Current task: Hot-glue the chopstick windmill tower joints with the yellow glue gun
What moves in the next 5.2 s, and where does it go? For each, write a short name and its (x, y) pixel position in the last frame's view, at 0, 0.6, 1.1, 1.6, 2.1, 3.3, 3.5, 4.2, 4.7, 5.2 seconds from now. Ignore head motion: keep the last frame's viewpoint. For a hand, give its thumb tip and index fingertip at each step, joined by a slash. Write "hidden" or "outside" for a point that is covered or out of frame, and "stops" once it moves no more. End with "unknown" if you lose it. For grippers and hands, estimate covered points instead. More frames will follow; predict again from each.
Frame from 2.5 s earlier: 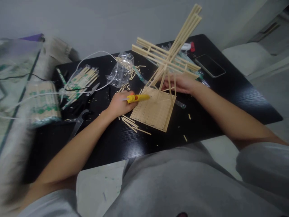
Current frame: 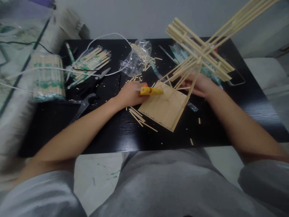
right hand: (177, 77)/(180, 76) (179, 75)/(180, 76) (177, 75)/(180, 76) (178, 75)/(179, 76) (179, 75)/(179, 76) (178, 75)/(179, 76) (177, 76)/(179, 76) (177, 76)/(179, 77) (174, 76)/(178, 78) (174, 75)/(172, 77)

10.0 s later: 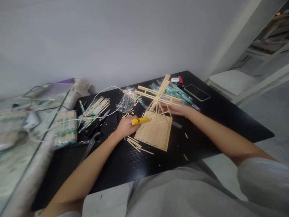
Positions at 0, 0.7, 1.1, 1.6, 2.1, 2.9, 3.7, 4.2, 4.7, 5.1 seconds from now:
left hand: (138, 123)/(135, 125) (139, 123)/(134, 125) (139, 123)/(135, 124) (139, 123)/(137, 123) (140, 123)/(137, 124) (140, 123)/(138, 123) (140, 123)/(140, 122) stops

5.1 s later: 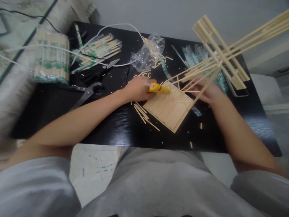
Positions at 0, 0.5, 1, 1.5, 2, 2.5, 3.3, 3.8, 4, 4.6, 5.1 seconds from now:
yellow hot glue gun: (157, 88) (158, 89) (158, 90) (152, 91) (150, 89) (149, 89) (151, 88) stops
left hand: (151, 93)/(151, 90) (153, 93)/(153, 90) (152, 93)/(151, 91) (149, 92)/(147, 92) (147, 90)/(143, 91) (146, 90)/(142, 91) (149, 91)/(144, 91) (150, 91)/(145, 91) stops
right hand: (185, 78)/(189, 79) (186, 79)/(188, 79) (184, 79)/(186, 79) (185, 78)/(186, 83) (189, 75)/(188, 83) (188, 76)/(184, 80) (184, 76)/(186, 80) stops

